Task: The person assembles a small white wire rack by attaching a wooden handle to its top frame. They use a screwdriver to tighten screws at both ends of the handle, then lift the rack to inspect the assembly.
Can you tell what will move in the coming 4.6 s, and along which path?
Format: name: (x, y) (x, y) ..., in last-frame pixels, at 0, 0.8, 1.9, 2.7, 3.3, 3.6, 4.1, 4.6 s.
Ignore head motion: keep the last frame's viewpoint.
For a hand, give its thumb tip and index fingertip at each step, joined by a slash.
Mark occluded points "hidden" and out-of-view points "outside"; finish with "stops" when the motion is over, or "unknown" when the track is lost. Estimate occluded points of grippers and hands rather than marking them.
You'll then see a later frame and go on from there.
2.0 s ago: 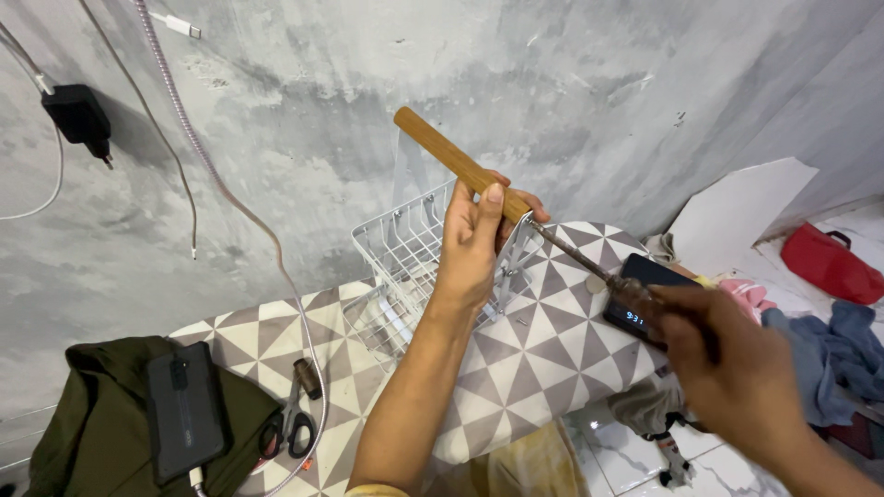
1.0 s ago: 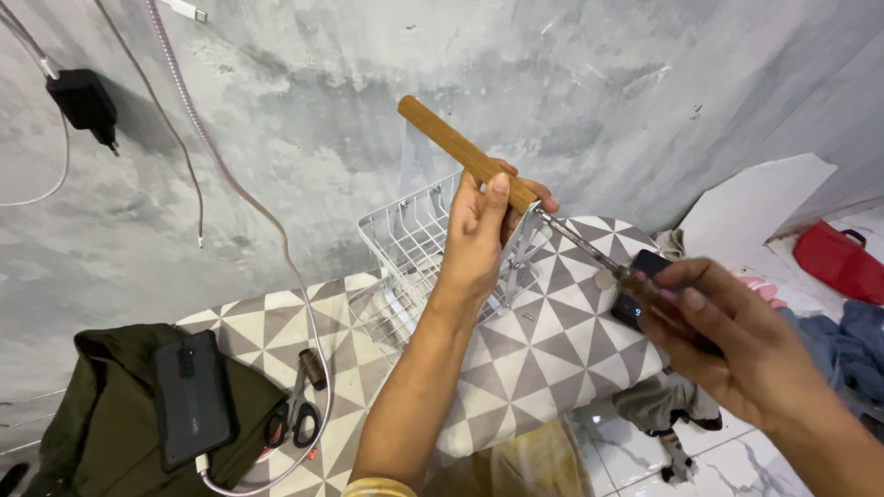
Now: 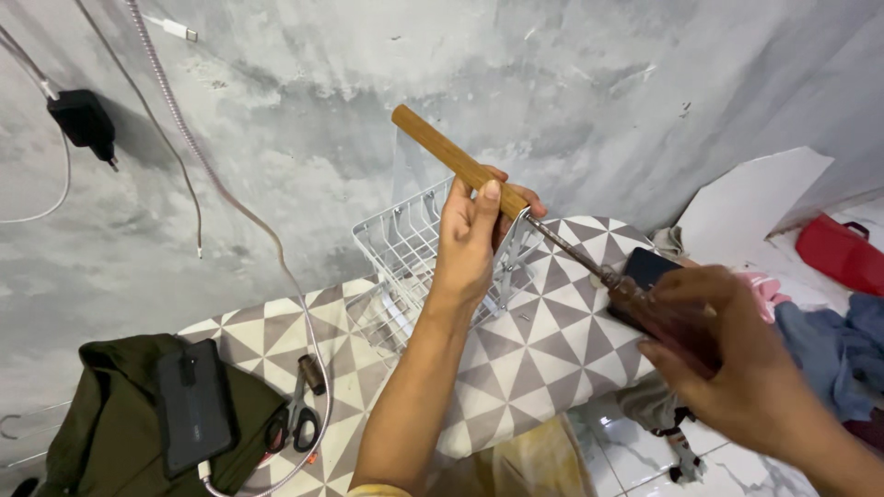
red-handled screwdriver: (623, 289) (629, 282) (609, 299) (625, 288) (620, 292) (621, 295) (526, 368) (499, 363)
left hand: (491, 181)/(503, 180) (490, 180)/(504, 179) (491, 180)/(501, 179) (497, 182)/(508, 183) (496, 180)/(507, 185) (484, 174)/(506, 169) (431, 206)/(426, 170) (357, 212)/(333, 179)
right hand: (668, 333)/(662, 295) (665, 314)/(653, 296) (635, 344)/(652, 300) (651, 326)/(671, 288) (647, 323)/(636, 305) (654, 331)/(647, 311) (541, 383)/(539, 368) (500, 333)/(536, 286)

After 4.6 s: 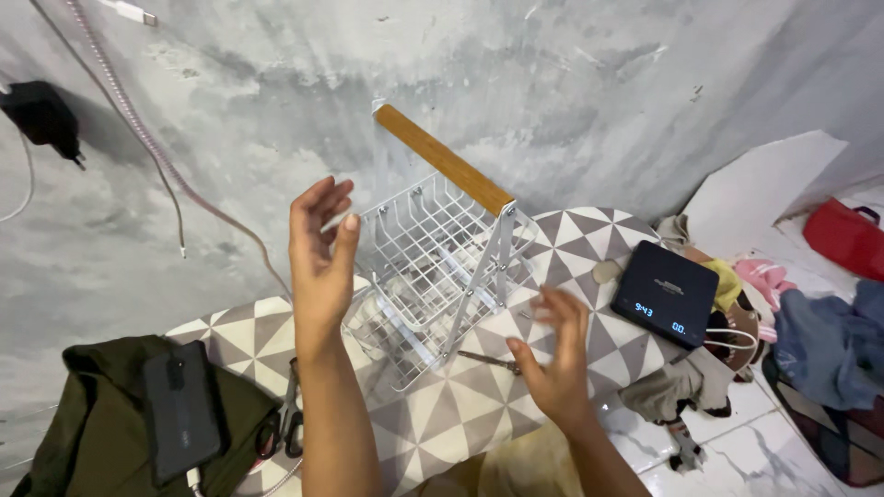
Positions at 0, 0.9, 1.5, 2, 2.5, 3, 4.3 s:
white wire rack: (439, 265) (415, 251) (434, 235) (424, 236) (423, 240) (421, 238) (448, 249)
wooden handle: (442, 159) (438, 117) (409, 127) (410, 141) (460, 146) (443, 149) (469, 162)
left hand: (356, 215)/(329, 179) (390, 249)/(333, 193) (371, 251)/(369, 218) (440, 245)/(420, 236) (457, 246)/(465, 242) (446, 248)/(452, 251) (502, 285)/(488, 253)
right hand: (508, 337)/(546, 287) (490, 227)/(507, 187) (487, 158)/(454, 136) (437, 157)/(429, 160) (475, 249)/(488, 240) (469, 249)/(479, 246) (541, 398)/(537, 371)

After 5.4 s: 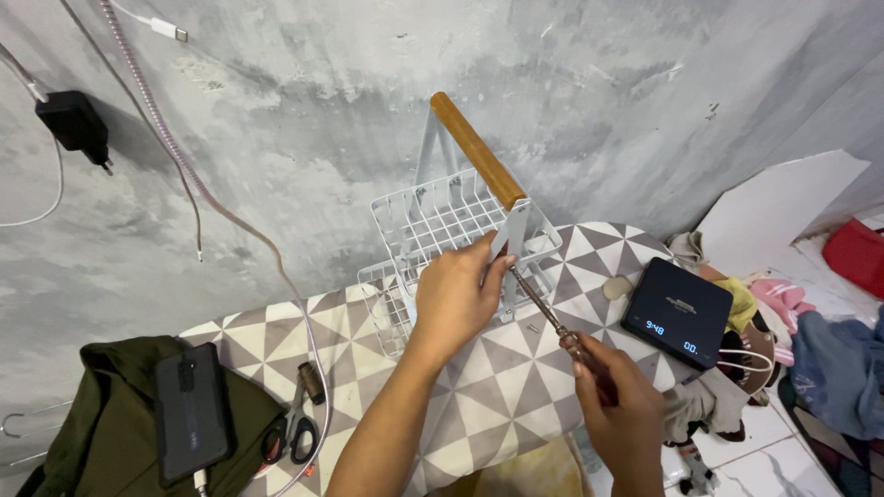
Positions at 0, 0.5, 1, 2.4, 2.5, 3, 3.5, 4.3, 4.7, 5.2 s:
white wire rack: (457, 248) (459, 249) (461, 249) (460, 249) (459, 249) (453, 251) (441, 243) (438, 234) stops
wooden handle: (478, 149) (483, 150) (488, 151) (482, 150) (480, 150) (473, 151) (461, 146) (454, 144) stops
red-handled screwdriver: (569, 341) (578, 334) (581, 339) (584, 334) (596, 344) (514, 360) stops
left hand: (512, 257)/(504, 233) (517, 255)/(511, 231) (522, 254)/(522, 234) (520, 254)/(516, 229) (520, 254)/(515, 231) (515, 233)/(513, 231) (492, 226)/(494, 222) (488, 226)/(486, 219) (489, 229)/(485, 222) (483, 230)/(479, 223)
right hand: (578, 368)/(586, 336) (589, 362)/(595, 335) (602, 357)/(606, 331) (598, 368)/(601, 352) (603, 372)/(608, 357) (528, 373)/(527, 343) (503, 228)/(514, 225) (496, 234)/(507, 231) (498, 227)/(505, 209) (506, 190)/(471, 175)

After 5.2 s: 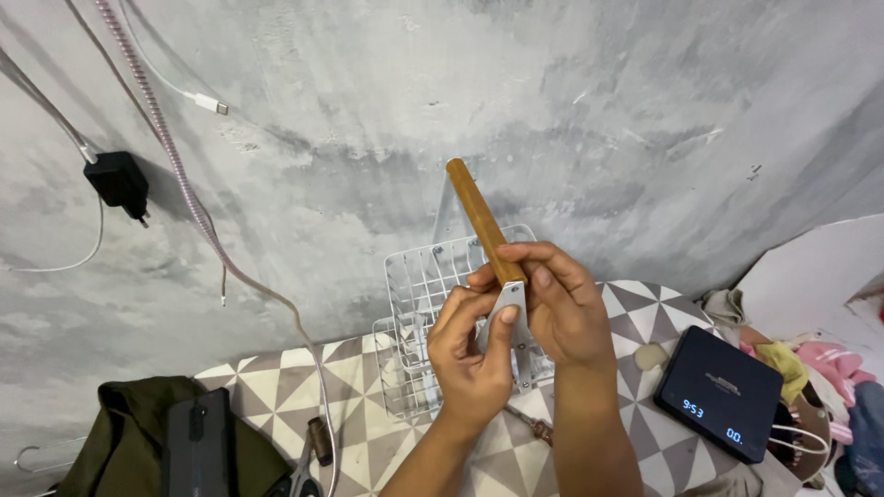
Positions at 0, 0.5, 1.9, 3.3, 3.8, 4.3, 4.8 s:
white wire rack: (467, 308) (464, 307) (464, 308) (481, 324) (482, 333) (478, 327) (475, 322)
small metal screw: hidden hidden hidden (572, 420) (572, 420) (585, 385) (597, 350)
left hand: (513, 308)/(509, 300) (511, 309)/(510, 300) (514, 307)/(492, 259) (499, 291)/(485, 250) (497, 297)/(480, 257) (504, 294)/(493, 252) (519, 305)/(510, 261)
right hand: (537, 269)/(501, 251) (533, 278)/(498, 252) (537, 280)/(508, 255) (605, 449)/(607, 417) (616, 439)/(615, 424) (544, 428)/(552, 408) (602, 370)/(617, 365)

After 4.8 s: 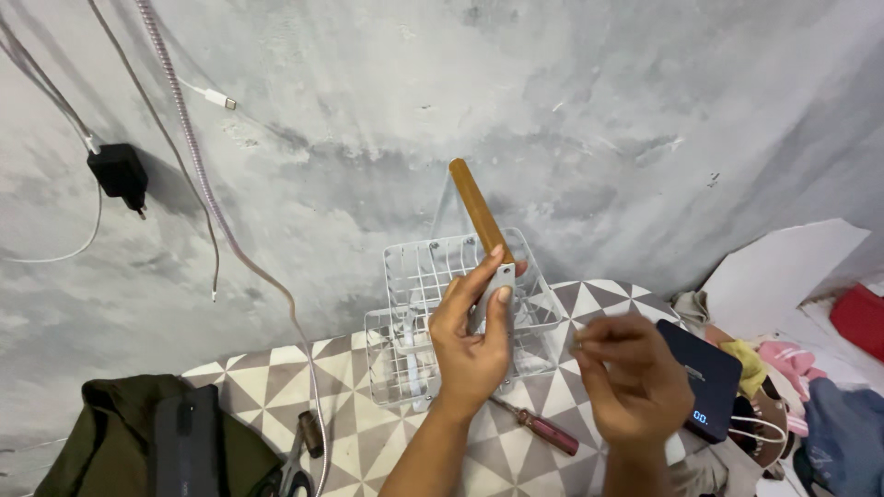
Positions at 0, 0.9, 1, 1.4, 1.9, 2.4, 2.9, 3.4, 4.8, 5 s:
white wire rack: (464, 306) (452, 310) (452, 311) (450, 311) (449, 311) (449, 311) (450, 314) (450, 315) (504, 332) (508, 330)
wooden handle: (481, 213) (483, 217) (482, 218) (479, 217) (480, 216) (479, 219) (481, 220) (481, 220) (538, 233) (543, 233)
small metal screw: (575, 333) (514, 278) (514, 279) (511, 278) (512, 279) (513, 280) (517, 284) (515, 284) hidden hidden
left hand: (504, 291)/(497, 250) (509, 295)/(503, 254) (508, 294)/(502, 254) (506, 296)/(498, 249) (508, 294)/(502, 249) (505, 297)/(502, 252) (508, 298)/(505, 255) (508, 300)/(504, 258) (588, 308)/(588, 271) (591, 309)/(593, 271)
right hand: (579, 351)/(592, 346) (517, 287)/(527, 282) (520, 285)/(529, 278) (516, 288)/(520, 286) (511, 287)/(526, 284) (509, 286)/(524, 283) (507, 284)/(530, 286) (512, 291)/(528, 282) (526, 449)/(528, 432) (541, 445)/(534, 427)

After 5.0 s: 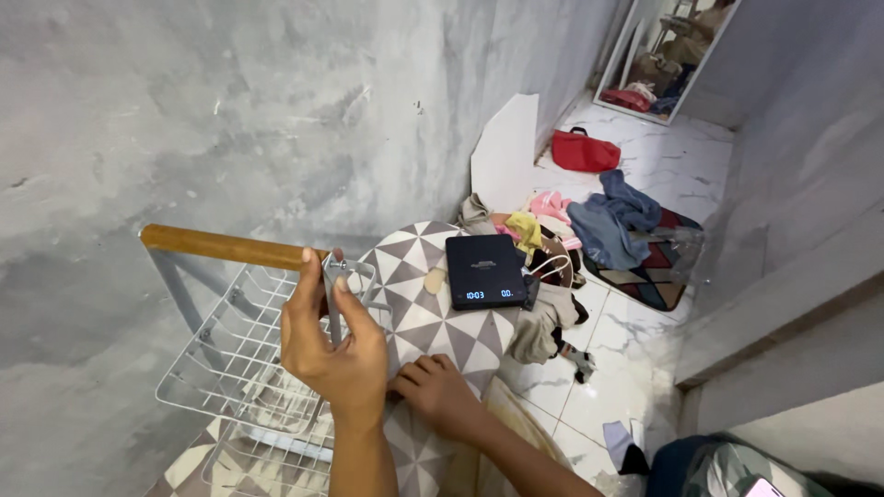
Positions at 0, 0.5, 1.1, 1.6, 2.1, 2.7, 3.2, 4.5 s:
wooden handle: (232, 247) (243, 242) (253, 242) (255, 242) (254, 245) stops
red-handled screwdriver: hidden (494, 333) (481, 282) (481, 279) (475, 277) (474, 282) (485, 280) (481, 274)
left hand: (335, 281)/(305, 252) (346, 274)/(314, 244) (359, 273)/(334, 242) (360, 274)/(335, 242) (359, 276)/(334, 243) (356, 275)/(331, 244) (362, 279)/(335, 248) (358, 282)/(331, 249)
right hand: (408, 399)/(394, 390) (497, 353)/(489, 319) (500, 308)/(486, 263) (509, 301)/(489, 261) (515, 301)/(471, 265) (505, 311)/(507, 285) (510, 306)/(515, 257) (527, 297)/(521, 270)

